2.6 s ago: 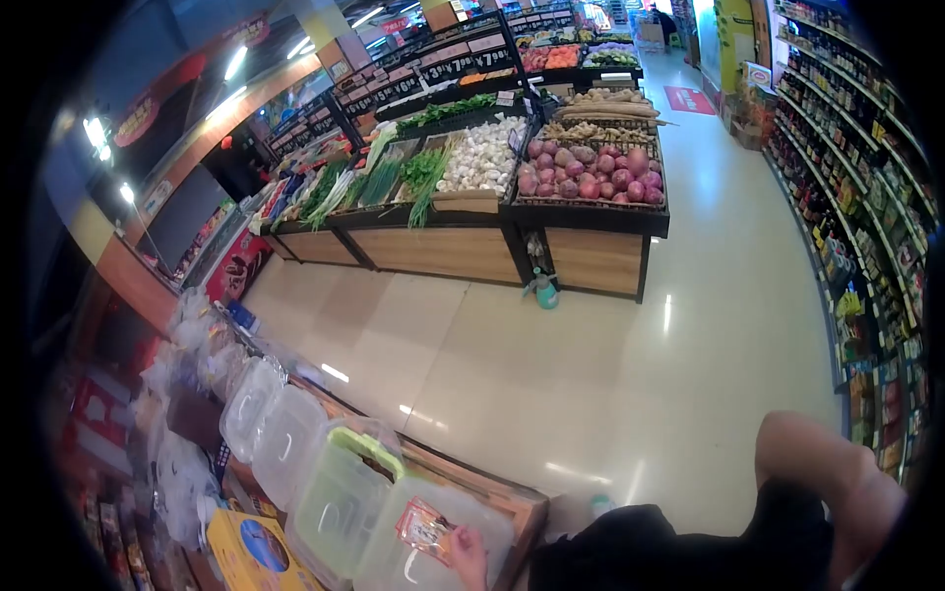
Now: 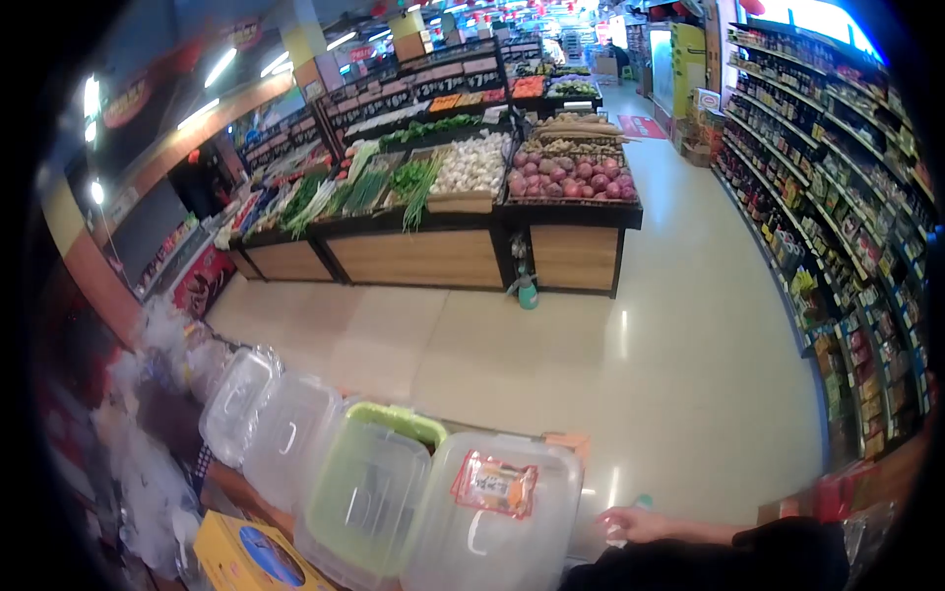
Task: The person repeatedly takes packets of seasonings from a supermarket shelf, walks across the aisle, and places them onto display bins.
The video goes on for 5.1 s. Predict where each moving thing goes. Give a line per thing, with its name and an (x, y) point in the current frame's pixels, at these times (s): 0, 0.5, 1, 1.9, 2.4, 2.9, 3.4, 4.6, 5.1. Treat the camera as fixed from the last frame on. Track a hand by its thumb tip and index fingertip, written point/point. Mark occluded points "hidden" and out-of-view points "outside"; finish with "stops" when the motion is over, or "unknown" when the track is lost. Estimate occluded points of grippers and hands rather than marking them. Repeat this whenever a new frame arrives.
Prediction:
crumpled white tissue: (613, 529) (714, 475) (762, 429) (785, 319) (790, 296) (809, 255) (816, 247) (835, 178) hidden
left hand: outside/(464, 588) (684, 479)/(674, 468) (726, 413)/(716, 403) (749, 307)/(744, 299) (769, 270)/(758, 256) (799, 237)/(793, 225) (797, 229)/(792, 220) (813, 183)/(812, 181) (841, 142)/(840, 141)
right hand: (609, 537)/(597, 524) (712, 468)/(703, 459) (763, 426)/(759, 416) (783, 322)/(782, 310) (790, 295)/(790, 289) (808, 254)/(808, 250) (813, 246)/(813, 242) (831, 176)/(833, 174) (846, 136)/(846, 138)

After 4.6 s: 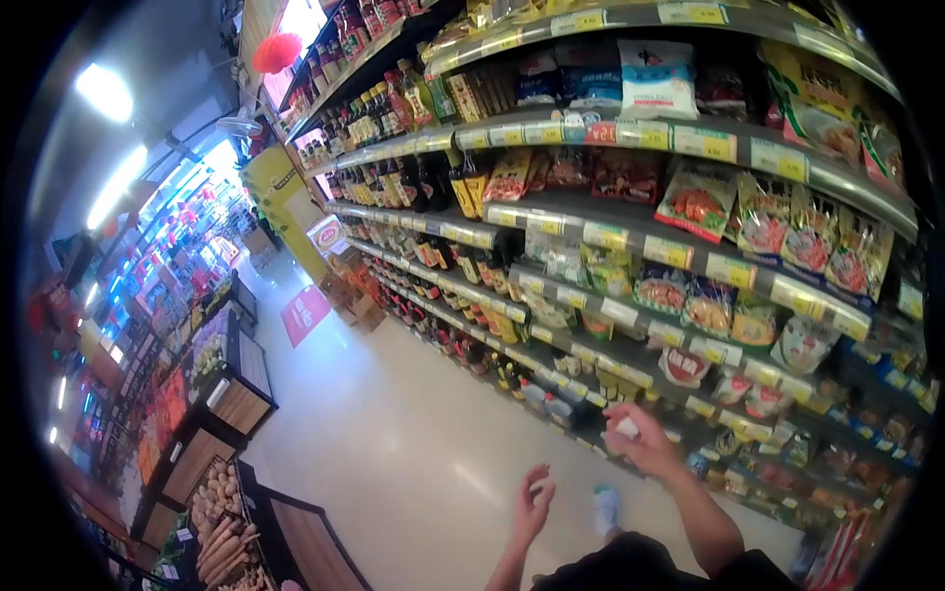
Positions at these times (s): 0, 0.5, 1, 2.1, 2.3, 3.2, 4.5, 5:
red-edged seasoning packets: (569, 167) (569, 167) hidden (552, 444) (557, 446) (512, 536) outside outside
left hand: (552, 485)/(543, 466) (557, 187)/(550, 181) (557, 180)/(556, 167) (548, 466)/(546, 461) (554, 469)/(553, 467) (510, 558)/(515, 554) outside outside
right hand: (608, 438)/(609, 417) (563, 153)/(564, 156) (564, 150)/(572, 145) (569, 446)/(566, 446) (565, 465)/(560, 463) (517, 564)/(515, 560) outside outside

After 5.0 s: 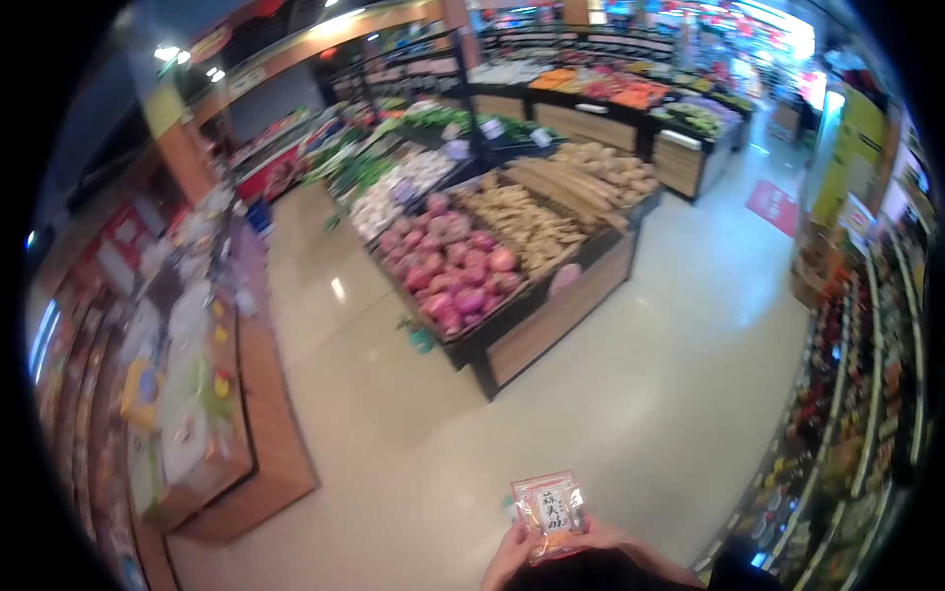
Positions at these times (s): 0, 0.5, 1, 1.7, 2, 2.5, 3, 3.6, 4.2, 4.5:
red-edged seasoning packets: (549, 514) (450, 479) (375, 480) (263, 480) (250, 482) (223, 476) (200, 461) (195, 447) (175, 437) (179, 436)
left hand: (539, 531)/(538, 519) (448, 492)/(447, 484) (375, 494)/(379, 488) (269, 492)/(273, 488) (259, 492)/(262, 489) (228, 486)/(232, 485) (205, 472)/(208, 471) (199, 462)/(201, 459) (178, 453)/(180, 448) (180, 448)/(183, 445)
right hand: (563, 543)/(554, 527) (466, 490)/(458, 483) (387, 482)/(386, 481) (267, 480)/(268, 479) (252, 483)/(255, 483) (228, 480)/(233, 480) (205, 465)/(210, 466) (198, 456)/(200, 456) (177, 448)/(181, 446) (182, 447)/(186, 442)

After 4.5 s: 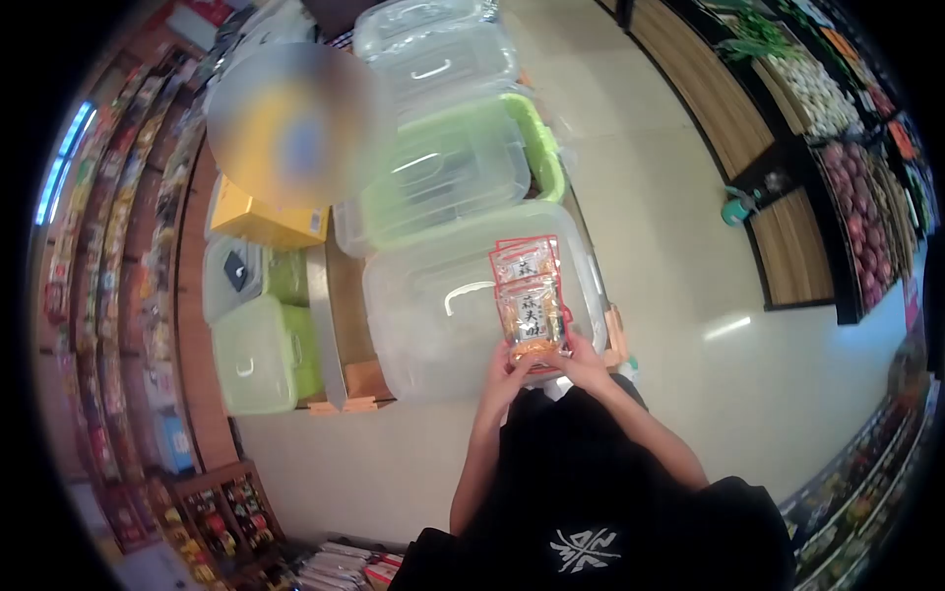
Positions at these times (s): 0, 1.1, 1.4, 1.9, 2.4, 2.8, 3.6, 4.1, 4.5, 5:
red-edged seasoning packets: (532, 321) (536, 343) (536, 343) hidden hidden hidden hidden hidden hidden hidden
crumpled white tissue: (557, 389) (701, 447) (732, 480) (748, 514) (780, 518) (803, 512) (828, 520) (834, 527) (844, 525) (858, 520)
left hand: (534, 355)/(525, 337) (632, 407)/(615, 375) (717, 472)/(725, 452) (740, 512)/(744, 505) (783, 515)/(782, 510) (805, 504)/(804, 503) (829, 514)/(829, 511) (836, 526)/(837, 523) (856, 511)/(855, 508) (871, 498)/(869, 496)
right hand: (545, 354)/(547, 333) (700, 449)/(700, 434) (731, 481)/(740, 470) (753, 520)/(754, 521) (780, 522)/(783, 519) (807, 518)/(806, 519) (833, 522)/(832, 518) (834, 527)/(832, 527) (845, 524)/(845, 523) (858, 519)/(860, 518)

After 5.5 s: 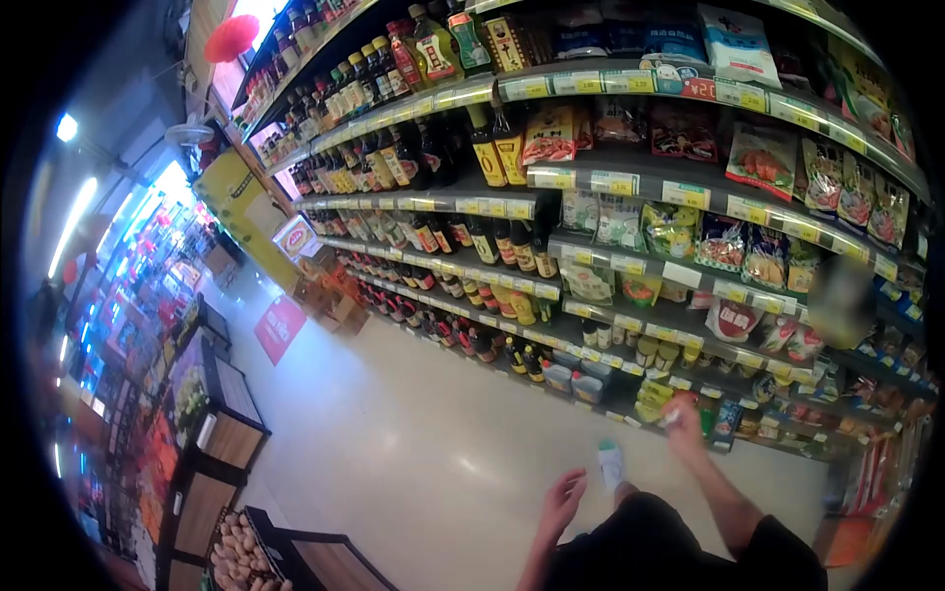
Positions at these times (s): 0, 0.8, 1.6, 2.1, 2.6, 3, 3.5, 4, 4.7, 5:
red-edged seasoning packets: (620, 121) (624, 124) (610, 155) (560, 370) (605, 500) (611, 577) outside outside hidden hidden
left hand: (585, 481)/(583, 472) (616, 112)/(609, 122) (590, 190)/(590, 191) (566, 399)/(568, 404) (612, 510)/(616, 509) (637, 575)/(645, 564) outside outside unknown
right hand: (668, 426)/(664, 414) (615, 116)/(626, 102) (631, 160)/(627, 159) (583, 378)/(578, 379) (624, 494)/(632, 496) (640, 564)/(642, 564) outside outside unknown

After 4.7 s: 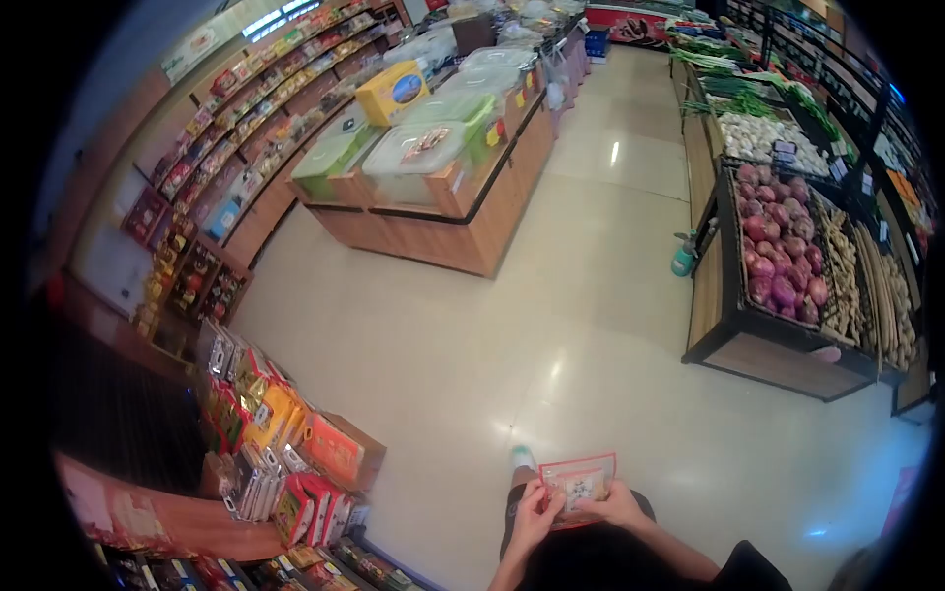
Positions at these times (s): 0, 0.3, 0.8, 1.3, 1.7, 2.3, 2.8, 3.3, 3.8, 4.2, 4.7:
red-edged seasoning packets: (577, 489) (542, 429) (448, 333) (417, 289) (412, 238) (419, 202) (413, 166) (400, 150) (399, 142) stops
crumpled white tissue: hidden hidden hidden hidden hidden hidden hidden hidden hidden (398, 155) (422, 181)
left hand: (562, 498)/(562, 486) (533, 433)/(535, 427) (445, 342)/(448, 336) (412, 290)/(417, 287) (404, 247)/(410, 247) (412, 224)/(419, 227) (402, 180)/(410, 181) (393, 158)/(399, 159) (394, 149)/(401, 150) (396, 151)/(397, 154) (414, 160)/(416, 155)
right hand: (578, 504)/(575, 492) (542, 439)/(543, 430) (449, 334)/(452, 325) (422, 294)/(426, 287) (416, 237)/(417, 240) (421, 199)/(425, 204) (407, 171)/(411, 175) (398, 153)/(399, 159) (395, 148)/(401, 149) (391, 153)/(408, 151) (417, 184)/(426, 177)

